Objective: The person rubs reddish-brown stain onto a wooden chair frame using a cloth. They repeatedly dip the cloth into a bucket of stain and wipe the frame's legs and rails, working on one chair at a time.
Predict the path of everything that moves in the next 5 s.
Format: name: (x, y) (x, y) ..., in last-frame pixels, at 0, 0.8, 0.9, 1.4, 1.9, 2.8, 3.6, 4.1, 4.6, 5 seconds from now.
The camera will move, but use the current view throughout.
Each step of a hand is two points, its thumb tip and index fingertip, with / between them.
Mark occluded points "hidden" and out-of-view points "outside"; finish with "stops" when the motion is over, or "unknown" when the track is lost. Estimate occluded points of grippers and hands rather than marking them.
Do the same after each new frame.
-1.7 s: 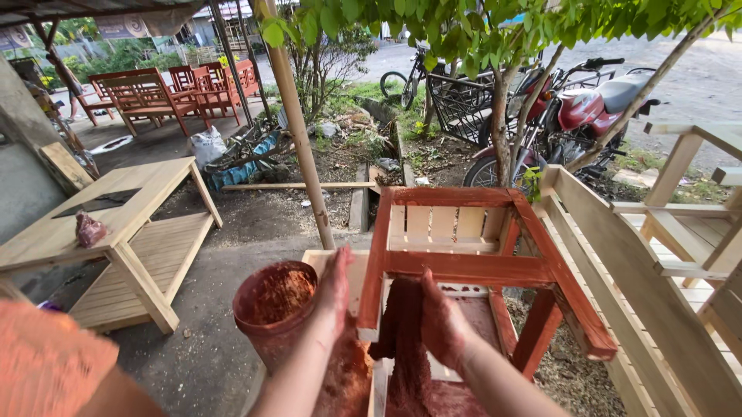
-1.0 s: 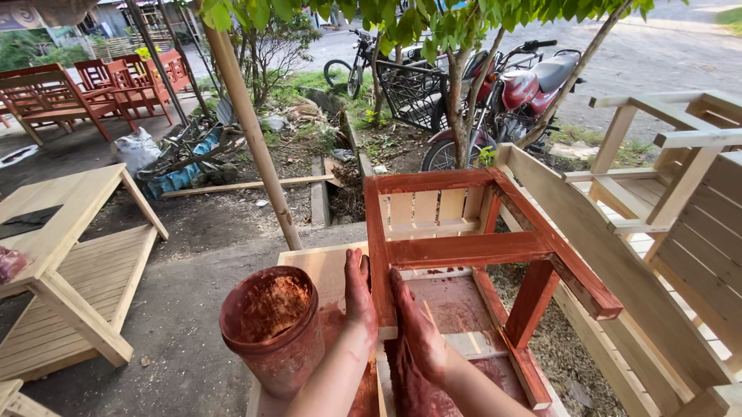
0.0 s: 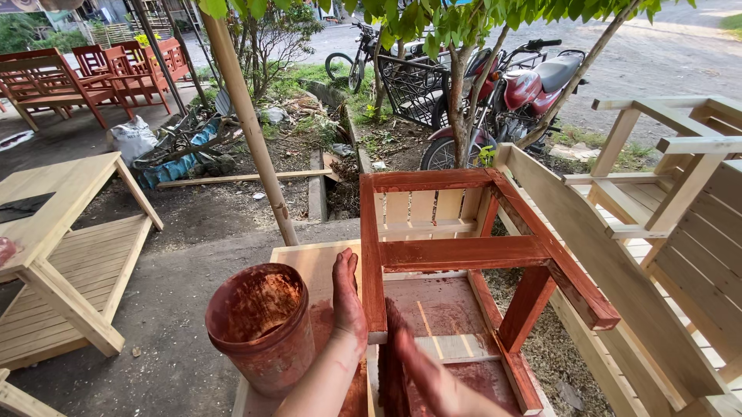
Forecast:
stain-soaked reddish-brown cloth: (391, 373) (401, 332) (398, 329) (404, 329) (402, 322) (397, 318) (431, 317) (508, 319) (506, 333) (459, 351)
left hand: (339, 263)/(348, 249) (352, 258)/(356, 244) (352, 257)/(356, 244) (348, 261)/(354, 248) (351, 260)/(354, 246) (348, 261)/(352, 248) (345, 261)/(349, 248) (342, 259)/(343, 249) (350, 257)/(352, 245) (358, 256)/(358, 245)
right hand: (418, 330)/(408, 316) (407, 231)/(394, 258) (410, 230)/(402, 246) (437, 247)/(402, 271) (405, 231)/(400, 242) (427, 231)/(397, 262) (459, 258)/(446, 261) (530, 259)/(518, 260) (523, 249)/(519, 256) (462, 254)/(455, 280)

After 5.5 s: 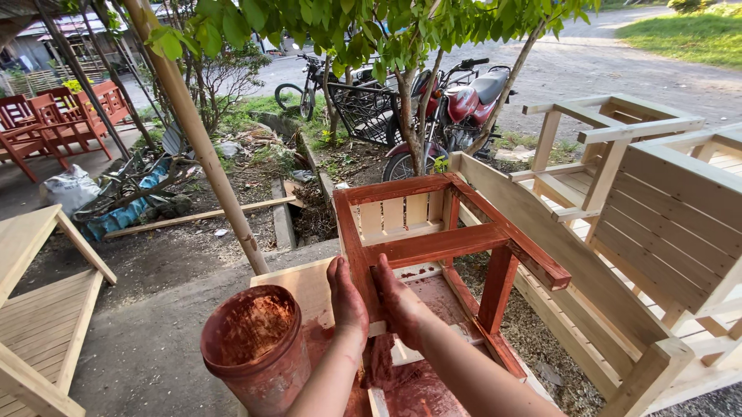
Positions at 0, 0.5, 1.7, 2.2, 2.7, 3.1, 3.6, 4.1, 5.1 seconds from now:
stain-soaked reddish-brown cloth: (380, 353) (449, 331) (467, 308) (494, 342) (494, 311) (492, 308) (504, 320) (533, 357) (494, 308)
left hand: (339, 264)/(340, 255) (444, 295)/(420, 259) (483, 249)/(499, 258) (522, 279)/(525, 283) (476, 235)/(468, 248) (476, 217)/(462, 228) (489, 243)/(477, 245) (506, 284)/(493, 287) (471, 259)/(465, 277)
right hand: (385, 259)/(364, 272) (452, 245)/(438, 256) (550, 245)/(523, 280) (554, 236)/(504, 273) (557, 237)/(515, 279) (555, 234)/(511, 276) (557, 237)/(502, 278) (555, 236)/(504, 277) (550, 232)/(529, 248)

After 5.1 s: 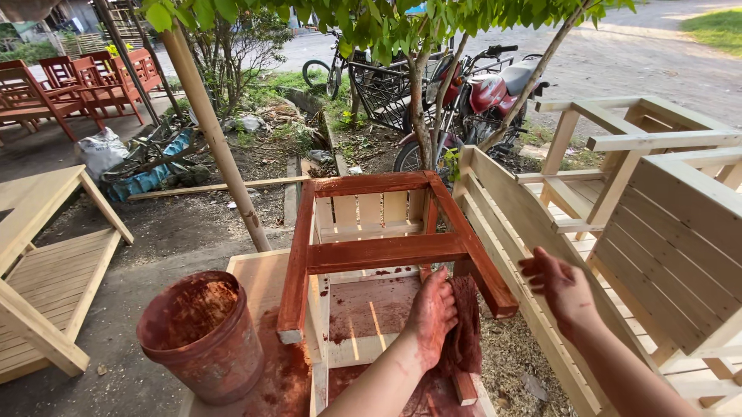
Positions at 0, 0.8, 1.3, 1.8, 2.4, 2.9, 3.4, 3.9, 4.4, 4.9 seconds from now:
stain-soaked reddish-brown cloth: (466, 324) (421, 347) (426, 296) (368, 124) (390, 221) (390, 239) (393, 243) (430, 252) (411, 257) (319, 286)
left hand: (445, 271)/(445, 286) (427, 305)/(433, 307) (386, 232)/(395, 238) (291, 184)/(307, 184) (310, 216)/(312, 215) (376, 216)/(376, 208) (346, 214)/(341, 204) (306, 216)/(314, 225) (297, 207)/(310, 218) (273, 217)/(295, 227)
right hand: (541, 250)/(518, 263) (444, 320)/(435, 274) (433, 259)/(427, 260) (408, 14)/(374, 23) (376, 183)/(383, 178) (383, 221)/(389, 200) (395, 193)/(388, 206) (464, 187)/(453, 187) (422, 171)/(425, 192) (329, 189)/(330, 207)

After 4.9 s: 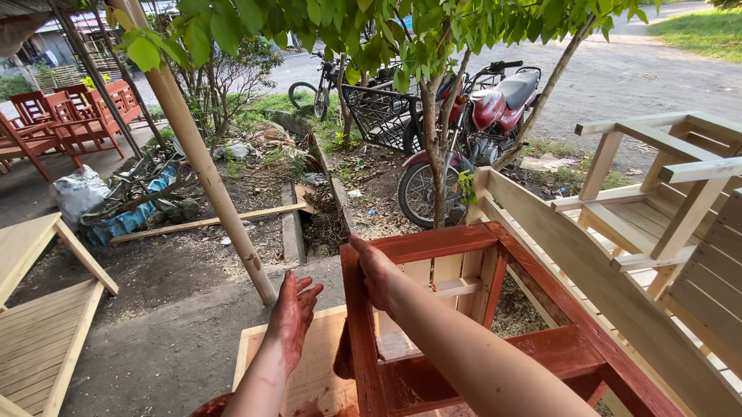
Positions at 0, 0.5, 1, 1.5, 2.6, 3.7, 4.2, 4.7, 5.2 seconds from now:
stain-soaked reddish-brown cloth: (345, 351) (410, 305) (484, 294) (392, 309) (385, 331) outside (401, 410) (446, 405) (518, 392)
left hand: (288, 274)/(310, 278) (305, 265)/(322, 272) (302, 263)/(315, 269) (301, 283)/(319, 291) (308, 280)/(339, 285) (299, 286)/(333, 290) (297, 284)/(331, 287) (284, 291)/(316, 294) (272, 292)/(304, 293)
right hand: (350, 234)/(349, 252) (422, 239)/(415, 237) (477, 223)/(469, 220) (387, 220)/(393, 252) (367, 279)/(373, 316) (344, 308)/(348, 320) (380, 330)/(380, 339) (455, 324)/(458, 335) (519, 314)/(518, 320)

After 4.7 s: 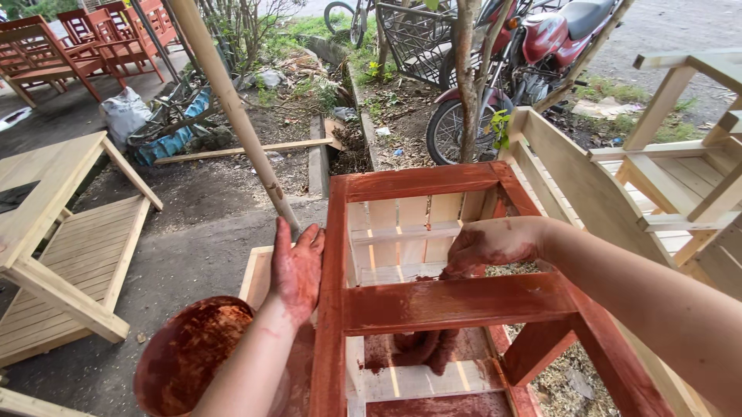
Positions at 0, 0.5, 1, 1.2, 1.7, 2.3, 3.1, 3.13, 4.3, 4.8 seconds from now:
stain-soaked reddish-brown cloth: (429, 342) (503, 340) (465, 332) (421, 331) (373, 272) (381, 347) (371, 268) (370, 269) (367, 276) (381, 345)
left hand: (277, 222)/(318, 227) (266, 221)/(306, 225) (272, 216)/(311, 219) (280, 217)/(318, 219) (293, 218)/(332, 220) (294, 219)/(335, 223) (297, 224)/(332, 227) (296, 224)/(331, 227) (292, 225)/(324, 228) (290, 220)/(320, 222)
right hand: (450, 269)/(453, 279) (519, 266)/(519, 272) (454, 262)/(444, 260) (388, 273)/(382, 277) (360, 214)/(359, 226) (367, 236)/(354, 243) (375, 189)/(360, 200) (376, 191)/(361, 203) (356, 217)/(342, 212) (345, 270)/(355, 240)

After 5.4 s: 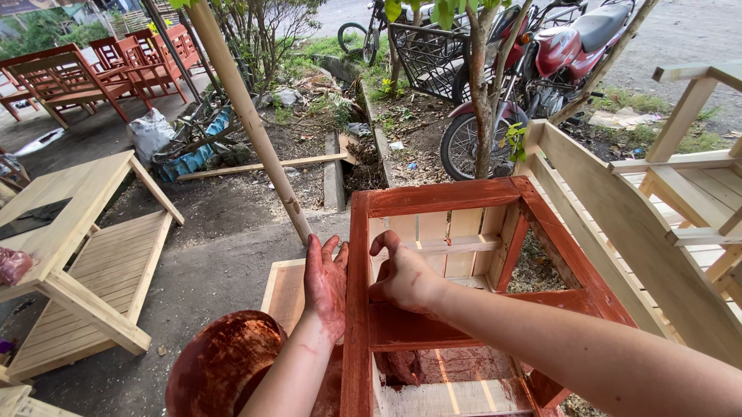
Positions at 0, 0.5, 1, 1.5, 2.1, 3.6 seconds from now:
stain-soaked reddish-brown cloth: (401, 363) (407, 281) (401, 289) (418, 300) (534, 291) (396, 256)
left hand: (306, 239)/(338, 238) (390, 257)/(387, 245) (354, 242)/(346, 230) (327, 257)/(326, 252) (315, 254)/(325, 248) (332, 248)/(369, 243)
right hand: (370, 293)/(374, 256) (394, 228)/(394, 208) (382, 266)/(379, 286) (400, 286)/(394, 303) (541, 279)/(516, 279) (379, 209)/(372, 223)

